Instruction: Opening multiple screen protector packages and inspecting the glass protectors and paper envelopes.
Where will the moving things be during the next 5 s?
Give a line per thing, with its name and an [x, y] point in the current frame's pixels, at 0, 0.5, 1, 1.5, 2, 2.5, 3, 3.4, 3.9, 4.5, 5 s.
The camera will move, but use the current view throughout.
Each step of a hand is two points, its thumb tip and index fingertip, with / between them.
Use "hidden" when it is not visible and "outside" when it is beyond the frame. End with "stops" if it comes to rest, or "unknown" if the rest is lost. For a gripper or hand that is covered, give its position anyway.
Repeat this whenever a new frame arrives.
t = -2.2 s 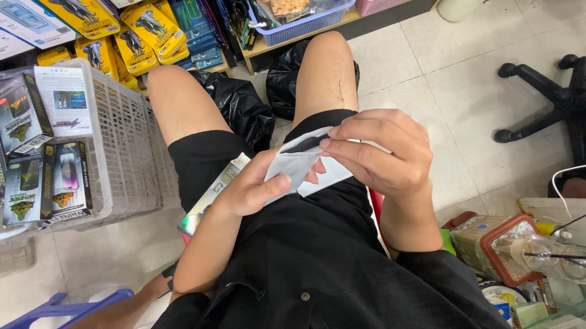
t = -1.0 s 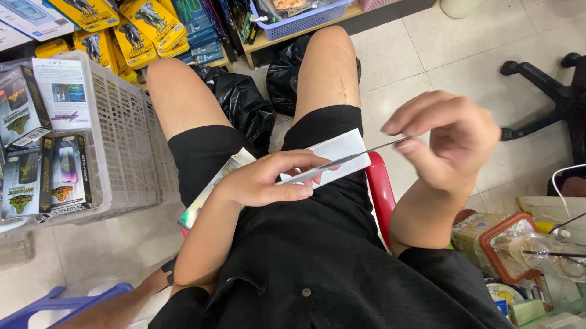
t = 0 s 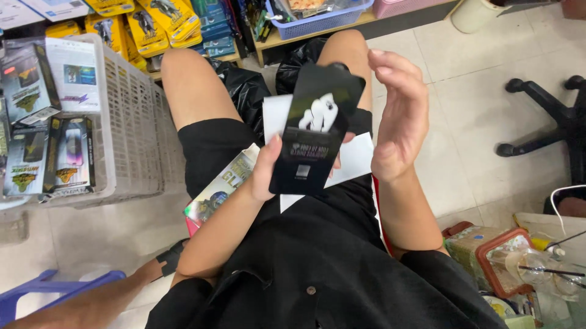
black glass screen protector with gorilla logo: [316, 130] [269, 104] [275, 104] [275, 103] [273, 98] [273, 96] [272, 92] [281, 98] [314, 128] [344, 149] [409, 131]
white paper envelope marked 6P: [277, 123] [227, 91] [238, 92] [236, 94] [235, 95] [233, 93] [231, 91] [240, 97] [279, 123] [307, 150] [304, 150]
left hand: [271, 131]/[341, 132] [229, 107]/[281, 97] [236, 109]/[276, 103] [235, 108]/[278, 91] [235, 105]/[278, 87] [236, 105]/[279, 86] [233, 106]/[276, 88] [241, 114]/[282, 106] [278, 134]/[324, 149] [310, 162]/[329, 158] [310, 148]/[315, 136]
right hand: [385, 145]/[381, 71] [279, 232]/[249, 178] [272, 234]/[243, 174] [277, 220]/[243, 168] [278, 203]/[242, 159] [286, 212]/[245, 160] [284, 209]/[243, 157] [303, 194]/[256, 141] [363, 151]/[309, 87] [356, 134]/[358, 94] [448, 111]/[477, 75]

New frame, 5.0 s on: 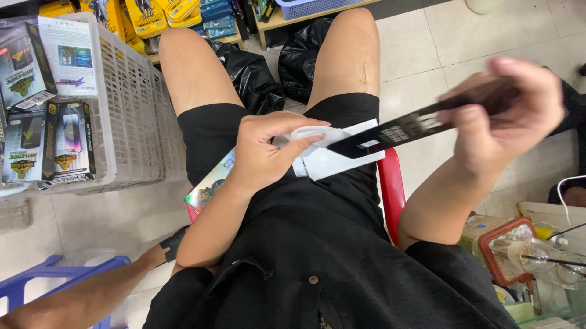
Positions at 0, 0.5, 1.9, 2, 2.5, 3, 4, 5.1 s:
black glass screen protector with gorilla logo: [421, 122] [447, 121] [444, 149] [443, 149] [437, 157] [449, 136] hidden hidden
white paper envelope marked 6P: [309, 139] [327, 142] [318, 142] [318, 139] [320, 142] [320, 147] [322, 144] [317, 145]
left hand: [315, 137]/[322, 125] [324, 141]/[329, 126] [330, 153]/[324, 140] [337, 159]/[327, 142] [333, 157]/[330, 142] [322, 146]/[325, 137] [325, 148]/[315, 139] [334, 143]/[327, 133]
right hand: [465, 101]/[498, 62] [528, 122]/outside [536, 156]/[524, 141] [527, 155]/[530, 139] [520, 168]/[540, 141] [542, 144]/[541, 128] [337, 156]/[352, 147] [333, 143]/[345, 134]

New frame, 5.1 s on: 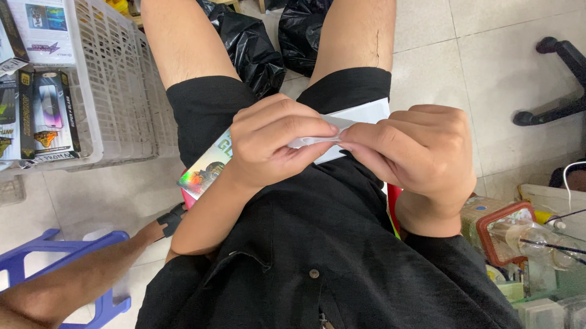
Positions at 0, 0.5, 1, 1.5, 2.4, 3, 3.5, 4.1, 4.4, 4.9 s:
black glass screen protector with gorilla logo: hidden hidden hidden hidden [421, 156] [436, 145] [446, 137] [448, 136] [448, 133] [443, 127]
white paper envelope marked 6P: [320, 140] [322, 156] [324, 169] [324, 151] [337, 141] [321, 131] [308, 143] [328, 147] [333, 143] [327, 145]
left hand: [339, 136]/[332, 127] [336, 152]/[342, 143] [326, 174]/[332, 161] [309, 146]/[310, 141] [324, 140]/[326, 132] [317, 130]/[312, 120] [321, 138]/[320, 135] [324, 145]/[317, 137] stops
right hand: [339, 138]/[354, 128] [345, 167]/[357, 151] [340, 170]/[349, 157] [338, 174]/[348, 161] [382, 139]/[396, 126] [347, 267]/[330, 242] [553, 153]/[544, 133] [556, 143]/[557, 124] [541, 139]/[562, 117] [526, 131]/[551, 113]

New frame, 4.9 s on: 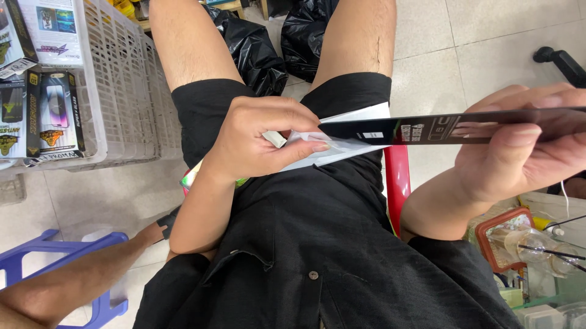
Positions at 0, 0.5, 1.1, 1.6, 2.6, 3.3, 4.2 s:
black glass screen protector with gorilla logo: [444, 129] [436, 127] [419, 120] [403, 119] [380, 175] [347, 155] [345, 231]
white paper envelope marked 6P: [330, 144] [324, 144] [311, 123] [302, 115] [297, 61] [318, 62] [309, 115]
left hand: [325, 144]/[318, 136] [323, 142]/[319, 132] [324, 125]/[319, 116] [326, 121]/[322, 103] [318, 134]/[328, 134] [336, 139]/[338, 127] [318, 176]/[330, 180]
right hand: [526, 133]/[550, 115] [490, 129]/[517, 106] [452, 120]/[545, 88] [431, 117]/[530, 109] [370, 199]/[439, 205] [365, 178]/[383, 168] [351, 301]/[322, 316]

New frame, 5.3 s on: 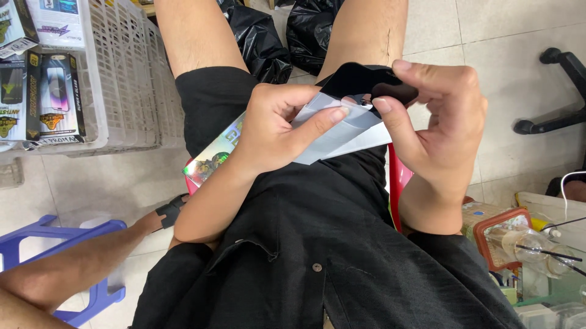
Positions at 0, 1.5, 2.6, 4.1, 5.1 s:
black glass screen protector with gorilla logo: [359, 91] [404, 82] [354, 92] hidden hidden
white paper envelope marked 6P: [331, 130] [342, 119] [325, 133] [317, 124] [327, 125]
holographic screen protector box: [215, 154] [215, 154] [215, 154] [215, 154] [242, 136]
left hand: [339, 115]/[346, 108] [344, 125]/[345, 108] [322, 99]/[322, 94] [308, 128]/[311, 109] [261, 153]/[250, 104]
right hand: [380, 93]/[411, 70] [472, 65]/[496, 55] [375, 105]/[386, 90] [320, 128]/[321, 105] [356, 124]/[366, 109]

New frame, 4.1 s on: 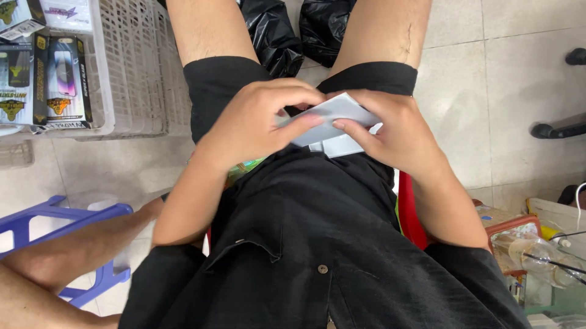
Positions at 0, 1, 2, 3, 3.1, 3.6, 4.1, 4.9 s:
white paper envelope marked 6P: [331, 119] [341, 120] [366, 116] [395, 158] stops
holographic screen protector box: [245, 166] [254, 129] [261, 118] [231, 154] stops
white paper envelope: [341, 144] [341, 144] [341, 144] [371, 133] [366, 127] [370, 150] [352, 168] [341, 101]
dark matte glass screen protector: hidden hidden hidden hidden [419, 104] [404, 149] [399, 173] [439, 144]
left hand: [322, 122]/[326, 103] [271, 146]/[264, 95] [277, 145]/[258, 69] [371, 158]/[431, 107] [354, 156]/[417, 109] [353, 191]/[410, 131] [350, 210]/[394, 143] [331, 87]/[391, 87]
right hand: [334, 123]/[336, 99] [371, 120]/[382, 104] [386, 120]/[413, 72] [432, 97]/[449, 94] [422, 125]/[434, 121] [420, 141]/[429, 132] [401, 184]/[415, 165] [550, 93]/[532, 95]

